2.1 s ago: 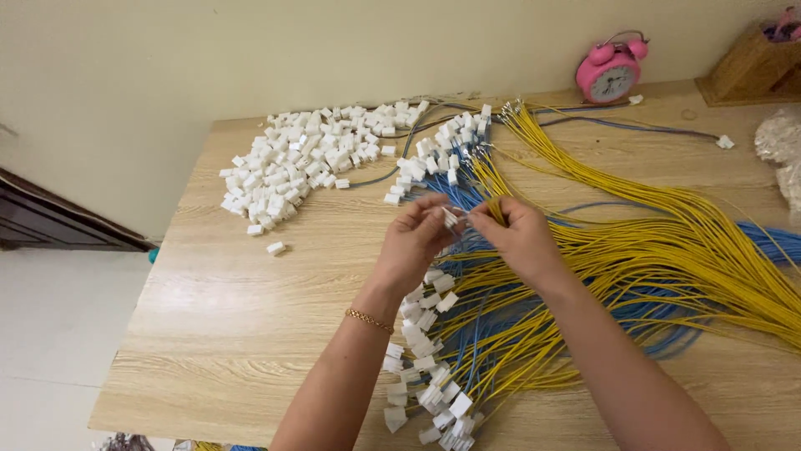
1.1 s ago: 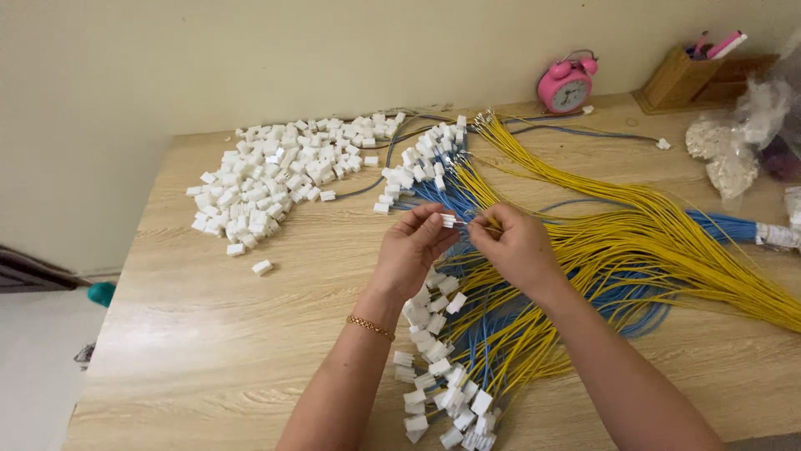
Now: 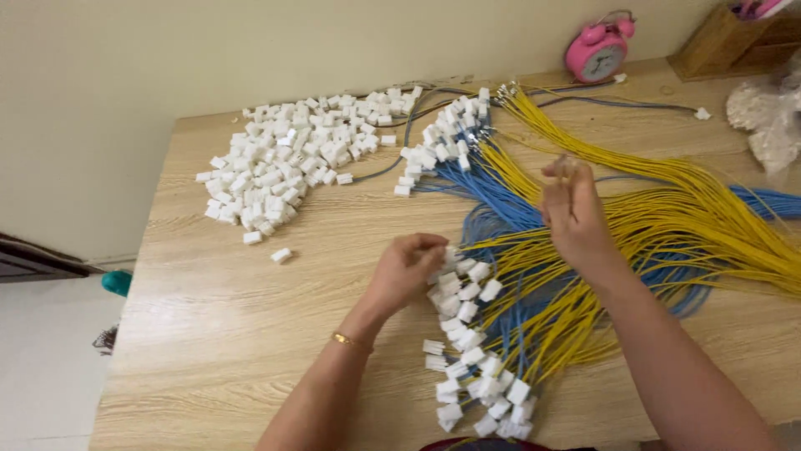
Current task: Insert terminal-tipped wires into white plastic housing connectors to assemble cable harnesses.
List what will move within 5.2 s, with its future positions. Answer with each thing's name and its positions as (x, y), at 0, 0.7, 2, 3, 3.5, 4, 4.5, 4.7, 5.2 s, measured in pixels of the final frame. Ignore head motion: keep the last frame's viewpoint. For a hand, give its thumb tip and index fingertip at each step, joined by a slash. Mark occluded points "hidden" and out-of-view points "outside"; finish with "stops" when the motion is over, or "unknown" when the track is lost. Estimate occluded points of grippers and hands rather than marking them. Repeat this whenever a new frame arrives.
white connector with blue wire: hidden hidden hidden hidden (455, 195) (466, 215) (469, 220) (473, 220) (472, 233)
small bunch of yellow wires: (563, 179) (561, 177) (556, 182) (550, 185) (527, 203) (519, 216) (517, 223) (516, 222) (491, 229)
left hand: (442, 252)/(446, 247) (461, 165)/(474, 162) (453, 154)/(465, 151) (441, 167)/(451, 158) (448, 194)/(459, 182) (456, 211)/(470, 206) (459, 217)/(466, 210) (464, 219)/(470, 211) (467, 232)/(469, 227)
right hand: (551, 180)/(549, 173) (535, 188)/(529, 188) (532, 194)/(528, 197) (532, 195)/(526, 192) (507, 211)/(506, 210) (500, 222)/(503, 225) (499, 227)/(501, 232) (498, 226)/(504, 229) (482, 233)/(489, 239)

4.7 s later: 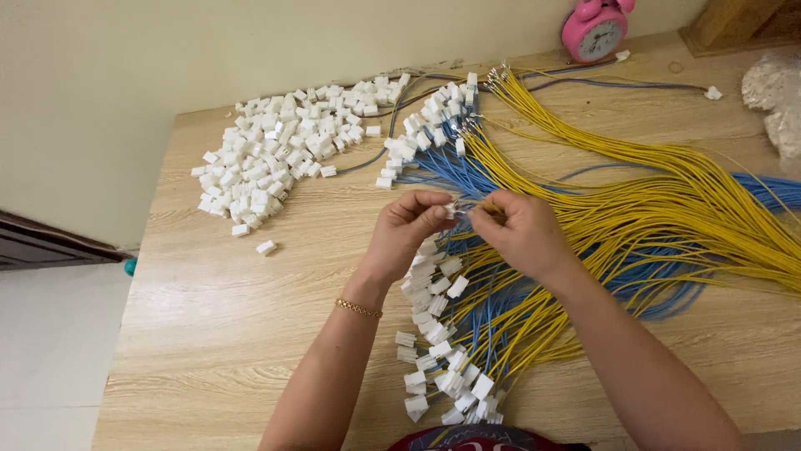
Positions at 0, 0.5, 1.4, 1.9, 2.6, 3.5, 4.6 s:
white connector with blue wire: hidden hidden hidden (469, 129) (439, 194) (451, 203) hidden
small bunch of yellow wires: (492, 212) (469, 220) (545, 146) (541, 161) (488, 201) (477, 207) hidden
left hand: (440, 210)/(446, 202) (444, 223)/(448, 218) (470, 144)/(466, 144) (474, 137)/(473, 121) (427, 191)/(438, 179) (435, 188)/(446, 202) (467, 135)/(447, 129)
right hand: (472, 216)/(481, 219) (459, 224)/(468, 229) (531, 157)/(535, 154) (515, 170)/(510, 167) (476, 202)/(483, 203) (466, 209)/(476, 203) (479, 207)/(473, 203)

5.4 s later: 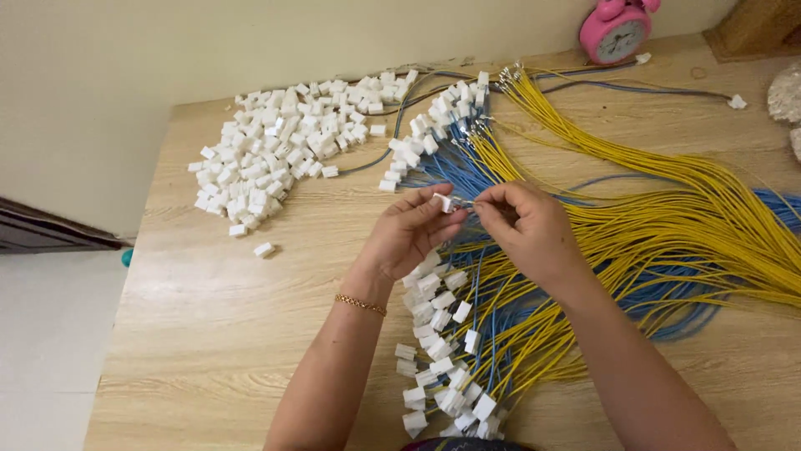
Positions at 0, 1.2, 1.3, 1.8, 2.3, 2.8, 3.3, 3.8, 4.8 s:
white connector with blue wire: (443, 203) (436, 209) (437, 210) (439, 213) (439, 217) (444, 226) (420, 223) hidden hidden
yellow terminal-tipped wire: (476, 204) (468, 209) (466, 211) (469, 215) (467, 217) (461, 225) (455, 229) hidden hidden
small bunch of yellow wires: hidden hidden hidden hidden hidden hidden (485, 163) (485, 152) (454, 200)
left hand: (434, 198)/(447, 188) (431, 213)/(432, 196) (432, 215)/(435, 195) (433, 218)/(440, 200) (433, 220)/(440, 203) (442, 228)/(451, 214) (417, 226)/(430, 213) (437, 206)/(430, 185) (432, 260)/(434, 256)
right hand: (480, 209)/(481, 204) (472, 213)/(478, 212) (471, 215)/(478, 214) (470, 222)/(483, 221) (470, 221)/(482, 221) (462, 224)/(473, 225) (483, 202)/(488, 201) (481, 171)/(501, 161) (447, 212)/(450, 216)

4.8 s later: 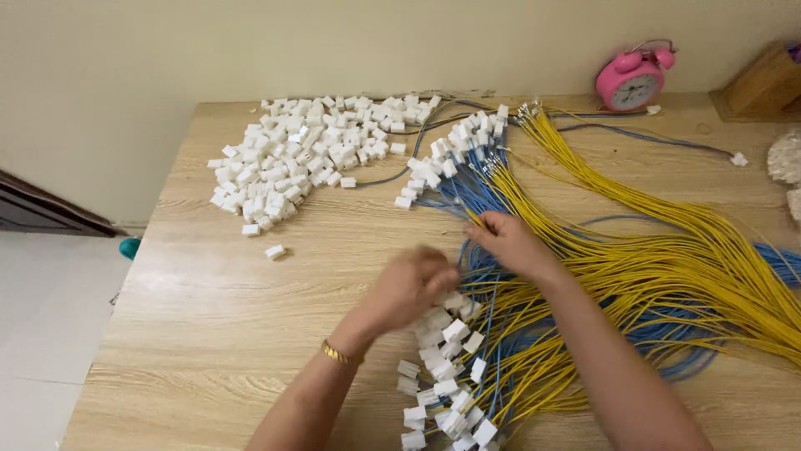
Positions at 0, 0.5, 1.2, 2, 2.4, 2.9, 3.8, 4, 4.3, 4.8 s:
white connector with blue wire: hidden hidden (456, 221) (465, 230) (458, 230) (437, 226) (431, 235) hidden hidden hidden
white connector with blue wire: hidden hidden hidden hidden hidden hidden (443, 200) (449, 219) (456, 230) (460, 234)
small bunch of yellow wires: (477, 220) (497, 208) (508, 221) (501, 231) (482, 226) (481, 204) (507, 218) (510, 223) (505, 234) (505, 241)
left hand: (453, 277)/(454, 273) (427, 188)/(435, 171) (449, 221)/(455, 212) (462, 229)/(469, 222) (459, 231)/(463, 224) (443, 255)/(439, 247) (448, 203)/(452, 188) (443, 218)/(456, 212) (449, 228)/(464, 220) (450, 229)/(468, 223)
right hand: (467, 231)/(469, 236) (488, 219)/(487, 231) (490, 223)/(495, 230) (483, 237)/(494, 235) (479, 230)/(483, 232) (475, 207)/(477, 214) (487, 225)/(486, 224) (489, 224)/(485, 223) (488, 236)/(494, 234) (488, 242)/(497, 235)

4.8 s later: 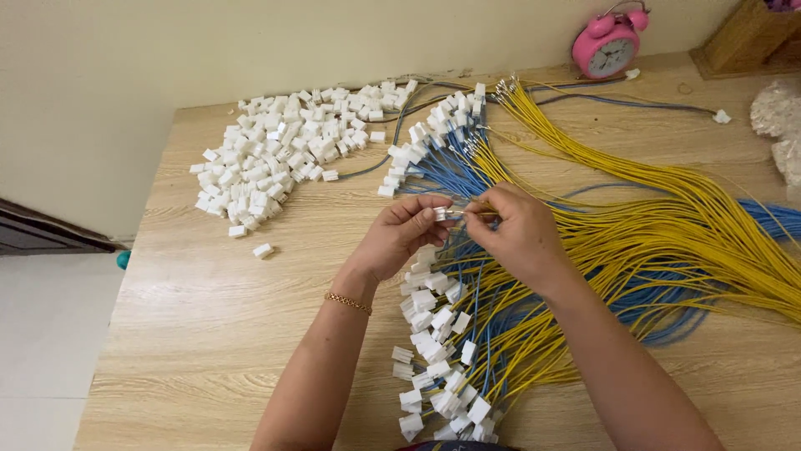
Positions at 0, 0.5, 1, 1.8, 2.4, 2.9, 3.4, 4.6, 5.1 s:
white connector with blue wire: (441, 214) (446, 216) (445, 227) (410, 244) hidden hidden hidden hidden hidden
white connector with blue wire: hidden hidden hidden hidden hidden (448, 208) (436, 197) (444, 226) (413, 229)
small bunch of yellow wires: (482, 215) (474, 219) (465, 220) (457, 209) (483, 197) (469, 203) (475, 204) (461, 220) (450, 215)
left hand: (430, 210)/(448, 203) (438, 211)/(454, 208) (439, 224)/(451, 220) (400, 184)/(387, 167) (431, 193)/(431, 184) (447, 201)/(451, 194) (424, 195)/(432, 180) (437, 220)/(444, 214) (394, 193)/(385, 176)
right hand: (467, 219)/(475, 211) (458, 222)/(468, 219) (461, 221)/(470, 222) (447, 216)/(446, 215) (470, 201)/(472, 193) (466, 210)/(467, 205) (470, 208)/(476, 209) (459, 222)/(463, 222) (447, 218)/(450, 224)

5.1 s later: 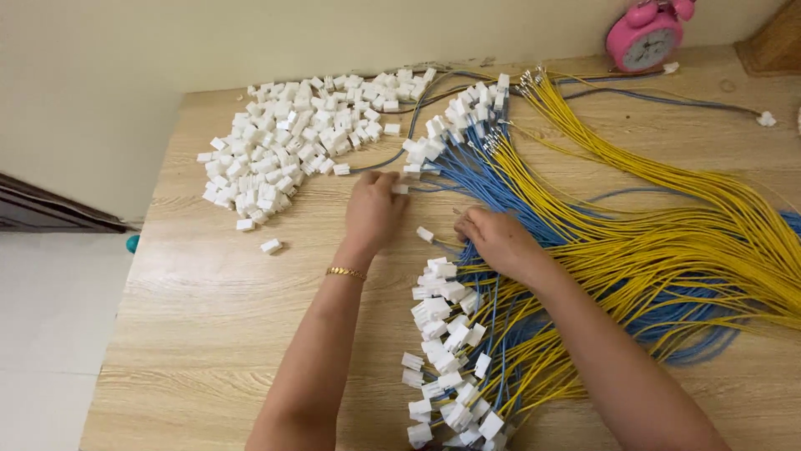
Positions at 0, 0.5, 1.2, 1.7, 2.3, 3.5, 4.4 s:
white connector with blue wire: hidden hidden (429, 179) (449, 204) (459, 210) (436, 245) (436, 245)
white connector with blue wire: hidden hidden hidden (396, 184) (396, 184) (396, 184) (443, 209)
small bunch of yellow wires: (462, 217) (476, 208) (490, 201) (492, 215) (485, 215) (459, 245) hidden
yellow terminal-tipped wire: hidden hidden hidden hidden hidden (489, 148) (484, 209)
left hand: (405, 194)/(395, 175) (415, 180)/(401, 174) (431, 185)/(431, 174) (443, 210)/(451, 196) (456, 218)/(465, 204) (391, 188)/(386, 166) (429, 197)/(445, 200)
right hand: (460, 224)/(463, 229) (471, 215)/(472, 211) (490, 210)/(487, 201) (490, 223)/(494, 220) (485, 224)/(492, 224) (478, 157)/(490, 156) (476, 211)/(482, 205)

